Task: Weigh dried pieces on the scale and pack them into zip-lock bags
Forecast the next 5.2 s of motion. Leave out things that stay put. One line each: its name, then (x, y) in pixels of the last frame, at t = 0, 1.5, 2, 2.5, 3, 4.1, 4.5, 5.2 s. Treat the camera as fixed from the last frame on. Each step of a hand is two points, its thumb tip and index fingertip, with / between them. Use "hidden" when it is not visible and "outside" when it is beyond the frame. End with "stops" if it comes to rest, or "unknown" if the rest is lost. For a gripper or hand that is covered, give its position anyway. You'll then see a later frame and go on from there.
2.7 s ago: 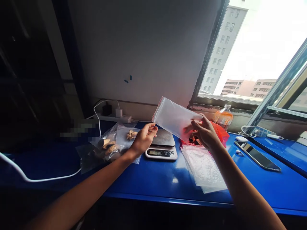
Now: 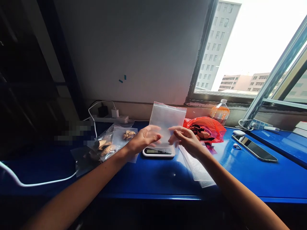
empty clear zip-lock bag: (166, 125) (162, 159) (153, 157) (157, 152) (173, 161) (164, 169) (161, 167) (186, 136)
left hand: (163, 134)/(159, 130) (159, 132)/(160, 128) (153, 129)/(150, 124) (152, 128)/(150, 123) (159, 135)/(156, 131) (162, 141)/(161, 137) (161, 139)/(159, 137) (143, 127)/(139, 120)
right hand: (174, 132)/(168, 132) (174, 134)/(174, 129) (174, 132)/(177, 131) (171, 134)/(171, 131) (176, 136)/(174, 130) (168, 143)/(161, 135) (167, 140)/(165, 133) (206, 107)/(207, 103)

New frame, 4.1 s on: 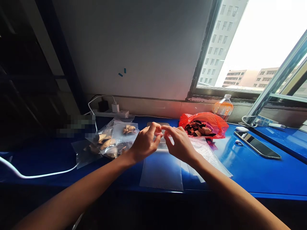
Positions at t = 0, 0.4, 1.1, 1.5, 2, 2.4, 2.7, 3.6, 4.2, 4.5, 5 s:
empty clear zip-lock bag: (162, 163) (159, 161) hidden (220, 164) (219, 162) stops
clear zip-lock bag used for dried pieces: (126, 132) (126, 132) (126, 132) (126, 132) (122, 136) (123, 134) (124, 133) (143, 158) (144, 162) stops
left hand: (161, 136)/(161, 132) (161, 134)/(159, 131) (142, 122)/(138, 114) (127, 124)/(129, 121) (122, 127)/(125, 125) (121, 126)/(123, 125) (122, 126)/(122, 125) (159, 132)/(159, 134) (159, 141)/(161, 138) (159, 140)/(159, 140) (159, 141)/(159, 141)
right hand: (167, 138)/(160, 130) (167, 135)/(165, 128) (208, 101)/(210, 96) (210, 135)/(209, 134) (203, 134)/(202, 131) (157, 133)/(156, 130) (159, 139)/(157, 137) (164, 134)/(162, 128) (161, 136)/(162, 133) (160, 137)/(160, 132) (161, 140)/(159, 134)

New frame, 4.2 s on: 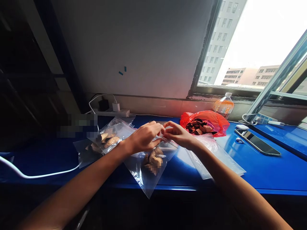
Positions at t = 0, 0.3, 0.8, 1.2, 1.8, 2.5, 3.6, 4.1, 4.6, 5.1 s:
clear zip-lock bag used for dried pieces: (151, 160) (152, 160) (152, 162) (151, 162) (151, 162) (150, 162) (153, 163) (153, 163) (155, 163) (161, 168)
left hand: (161, 139)/(163, 137) (162, 138)/(162, 138) (161, 139)/(161, 139) (162, 140)/(163, 138) (161, 136)/(161, 138) (163, 137)/(161, 138) (166, 136)/(166, 138) (165, 139)/(163, 141) (160, 133)/(159, 133) (163, 130)/(159, 131)
right hand: (163, 135)/(164, 131) (163, 136)/(162, 131) (164, 139)/(161, 132) (162, 136)/(161, 131) (162, 138)/(161, 131) (162, 136)/(165, 140) (164, 137)/(168, 140) (164, 139)/(168, 142) (163, 133)/(166, 137) (165, 135)/(166, 138)

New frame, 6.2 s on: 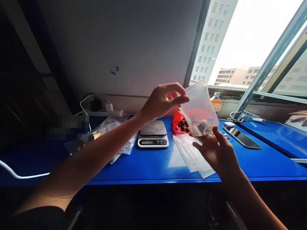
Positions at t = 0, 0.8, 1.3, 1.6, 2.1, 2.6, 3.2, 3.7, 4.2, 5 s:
clear zip-lock bag used for dried pieces: (200, 114) (202, 110) (187, 107) (174, 104) (173, 115) (152, 143) (160, 153) (158, 150) (153, 138) (148, 135)
left hand: (188, 99)/(184, 98) (144, 124)/(146, 118) (154, 129)/(156, 124) (164, 117)/(159, 110) (150, 119)/(148, 114) (146, 118)/(145, 107) (154, 127)/(152, 118) (151, 126)/(151, 123) (148, 122)/(141, 121) (141, 116)/(134, 111)
right hand: (208, 128)/(200, 129) (205, 111)/(204, 107) unknown

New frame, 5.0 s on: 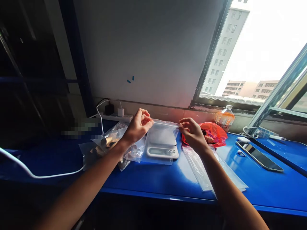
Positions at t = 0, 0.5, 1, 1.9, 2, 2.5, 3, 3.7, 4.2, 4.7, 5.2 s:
clear zip-lock bag used for dried pieces: (161, 142) (164, 144) (176, 148) (226, 168) (230, 170) (218, 172) (220, 171) (220, 172) (219, 171) (226, 174) (226, 174)
clear zip-lock bag of dried pieces: (114, 139) (114, 139) (114, 139) (114, 139) (114, 139) (114, 139) (114, 139) (114, 139) (114, 139) (122, 145) (114, 148)
left hand: (155, 122)/(149, 117) (155, 121)/(149, 114) (161, 132)/(161, 125) (135, 136)/(134, 129) (135, 136)/(133, 129) (135, 136)/(134, 129) (135, 136)/(134, 130) (135, 136)/(140, 134) (135, 136)/(139, 135) (135, 135)/(137, 135) (144, 137)/(145, 136)

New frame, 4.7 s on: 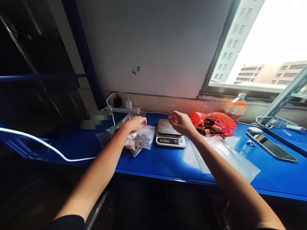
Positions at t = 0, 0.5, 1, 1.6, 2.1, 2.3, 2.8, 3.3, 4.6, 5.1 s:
clear zip-lock bag of dried pieces: (134, 134) (132, 135) (140, 136) (140, 139) (142, 140) (139, 140) (131, 145) (154, 145) (245, 129) (228, 116)
left hand: (142, 126)/(145, 126) (152, 127)/(152, 127) (161, 129)/(163, 129) (161, 127)/(163, 129) (164, 129)/(165, 131) (162, 125)/(164, 126) (159, 125)/(158, 124) (154, 119)/(153, 121) (206, 126)/(202, 122) (198, 119)/(196, 117)
right hand: (169, 120)/(169, 120) (159, 125)/(159, 124) (165, 130)/(165, 123) (168, 126)/(167, 124) (169, 128)/(167, 126) (164, 125)/(165, 127) (163, 123)/(165, 128) (174, 112)/(177, 115) (247, 137)/(259, 131) (231, 120)/(227, 111)

